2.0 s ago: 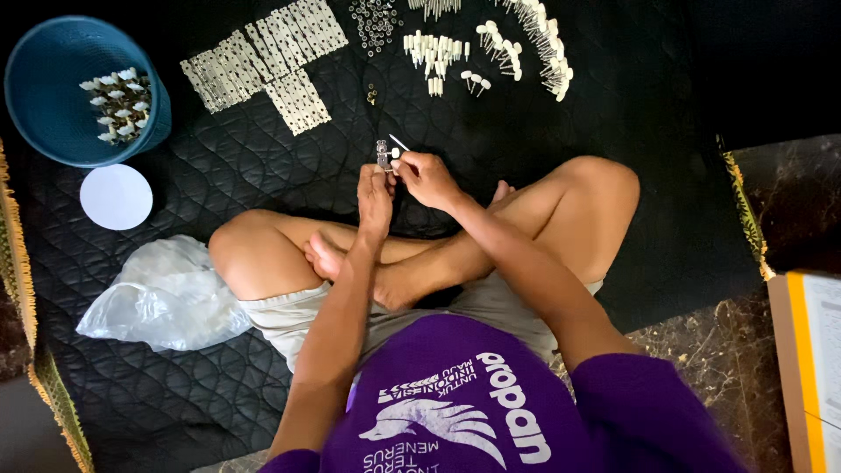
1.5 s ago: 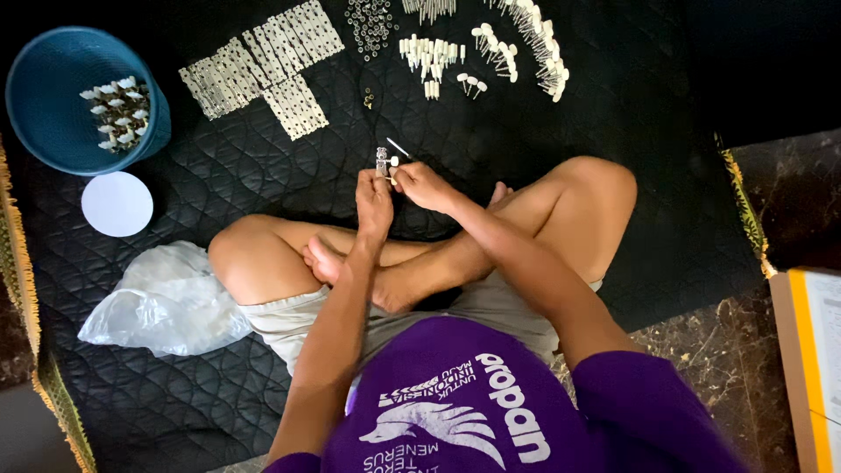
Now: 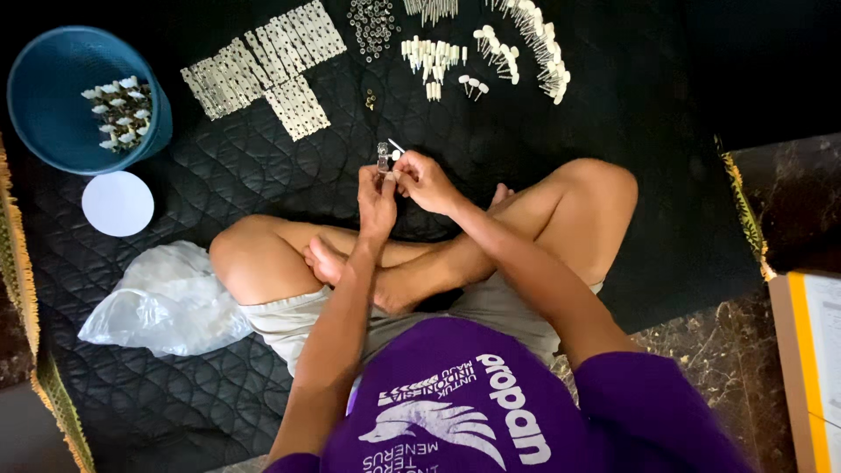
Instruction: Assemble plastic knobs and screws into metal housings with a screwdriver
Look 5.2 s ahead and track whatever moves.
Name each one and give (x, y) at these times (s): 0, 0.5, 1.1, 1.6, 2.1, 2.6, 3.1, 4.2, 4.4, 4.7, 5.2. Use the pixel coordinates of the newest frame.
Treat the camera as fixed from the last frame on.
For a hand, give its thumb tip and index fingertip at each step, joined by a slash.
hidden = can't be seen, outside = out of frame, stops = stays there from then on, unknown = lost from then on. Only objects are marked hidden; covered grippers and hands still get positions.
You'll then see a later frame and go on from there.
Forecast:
metal tuner plate with white knob: (382, 159) (386, 155) (379, 164) (374, 170) (372, 166) (378, 164) (375, 164) (382, 171) stops
left hand: (386, 173)/(386, 171) (385, 169)/(389, 161) (370, 166)/(388, 185) (372, 181)/(383, 187) (374, 176)/(385, 180) (370, 172)/(386, 174) (359, 174)/(381, 172) (368, 172)/(389, 192) (371, 172)/(389, 191) (376, 176)/(392, 195) (377, 177)/(390, 188)
right hand: (394, 172)/(393, 169) (399, 166)/(391, 162) (398, 176)/(384, 178) (391, 182)/(383, 188) (389, 179)/(385, 179) (392, 173)/(388, 177) (387, 182)/(385, 175) (392, 188)/(378, 181) (394, 187)/(376, 179) (395, 190)/(376, 184) (401, 186)/(378, 184)

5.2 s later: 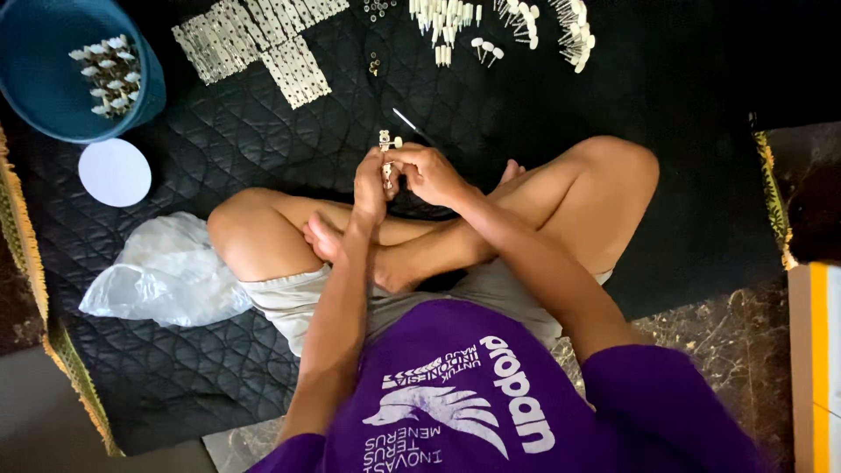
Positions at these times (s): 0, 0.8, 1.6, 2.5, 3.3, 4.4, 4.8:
metal tuner plate with white knob: (385, 152) (378, 153) (379, 144) (388, 131) (390, 132) (384, 142) (380, 146)
left hand: (377, 154)/(390, 165) (375, 162)/(385, 161) (372, 157)/(385, 154) (391, 170)/(388, 135) (395, 159)/(385, 130) (370, 152)/(394, 161) (377, 157)/(387, 169)
right hand: (400, 165)/(376, 163) (389, 164)/(377, 163) (392, 161)/(378, 155) (399, 144)/(389, 146) (401, 142)/(389, 140) (396, 156)/(385, 154) (396, 164)/(382, 161)

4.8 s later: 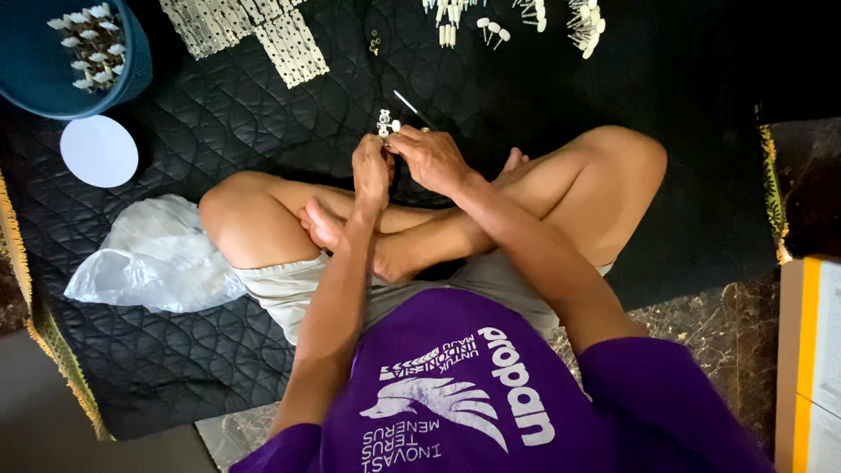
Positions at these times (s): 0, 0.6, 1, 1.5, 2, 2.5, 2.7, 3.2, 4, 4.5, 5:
metal tuner plate with white knob: (384, 129) (376, 139) (378, 129) (375, 115) (373, 114) (383, 114) (382, 115) (389, 117) (400, 121) (402, 122) (393, 131)
white knob with metal shaft: hidden hidden hidden hidden hidden (589, 43) (589, 45) (570, 40) (410, 135) (407, 138) (402, 143)
left hand: (380, 141)/(390, 154) (368, 149)/(380, 151) (370, 138)/(381, 145) (380, 128)/(380, 130) (376, 125)/(378, 129) (383, 125)/(386, 128) (383, 124)/(386, 127) (399, 133)/(392, 126) (404, 136)/(408, 131) (402, 140)/(409, 139) (389, 144)/(396, 147)
right hand: (401, 148)/(386, 145) (391, 160)/(386, 160) (400, 142)/(392, 141) (594, 30)/(589, 39) (585, 61)/(587, 61) (587, 39)/(599, 49) (587, 44)/(594, 51) (569, 40)/(576, 46) (420, 133)/(407, 136) (419, 134)/(401, 135) (412, 146)/(399, 153)

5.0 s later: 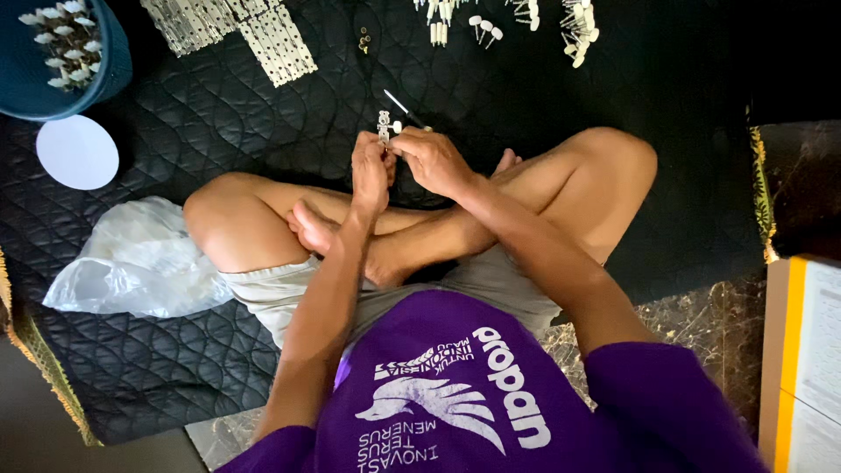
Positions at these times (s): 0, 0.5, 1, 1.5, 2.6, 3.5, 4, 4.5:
metal tuner plate with white knob: (384, 130) (380, 130) (383, 120) (387, 122) (381, 120) (382, 121) (372, 116) (380, 102)
white knob with metal shaft: (392, 143) (387, 148) (391, 135) (398, 141) (392, 141) (395, 136) (384, 133) (393, 120)
left hand: (380, 143)/(386, 146) (376, 144)/(383, 145) (389, 154)/(388, 136) (388, 149)/(392, 139) (372, 134)/(382, 142) (381, 130)/(394, 139) (374, 130)/(387, 136) (381, 110)/(387, 124)
right hand: (402, 146)/(389, 153) (393, 150)/(387, 150) (399, 134)/(395, 132) (402, 135)/(398, 142) (395, 132)/(397, 152) (400, 127)/(401, 135) (431, 59)/(430, 57) outside

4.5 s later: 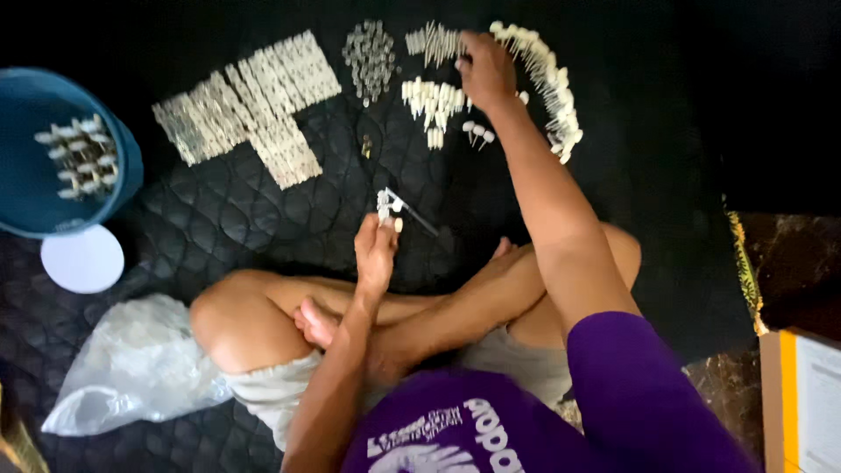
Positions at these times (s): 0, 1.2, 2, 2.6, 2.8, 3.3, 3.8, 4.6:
metal tuner plate with white knob: (384, 209) (370, 205) (393, 223) (389, 221) (390, 217) (367, 211) (351, 208) (348, 208)
white knob with metal shaft: (397, 225) (387, 218) (407, 233) (404, 230) (405, 227) (385, 218) (368, 212) (364, 211)
left hand: (385, 217)/(390, 229) (381, 226)/(383, 216) (396, 242)/(391, 223) (393, 239)/(391, 221) (393, 236)/(393, 221) (378, 230)/(377, 215) (360, 226)/(356, 211) (354, 223)/(353, 211)
right hand: (461, 58)/(461, 28) (463, 77)/(469, 89) (394, 233)/(386, 228) (399, 229)/(393, 218) (392, 229)/(391, 223) (410, 162)/(406, 167) (373, 96)/(382, 106) (377, 108)/(385, 119)

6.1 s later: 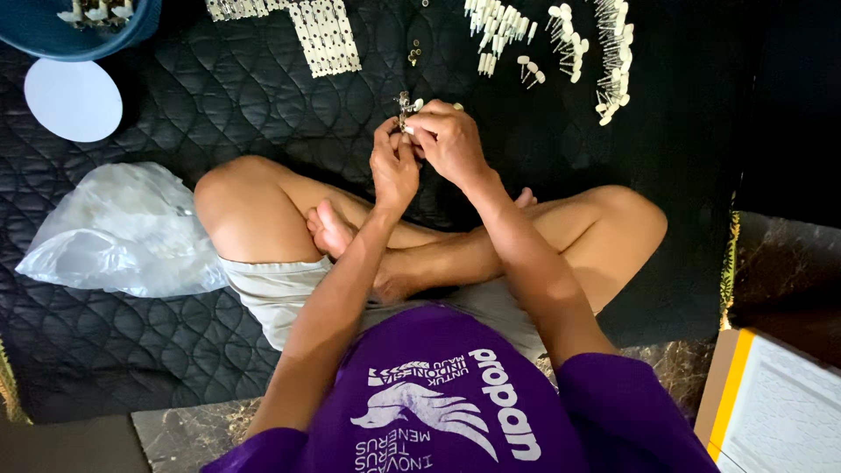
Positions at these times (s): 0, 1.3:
right hand: (413, 127)/(403, 128) (437, 109)/(432, 102)

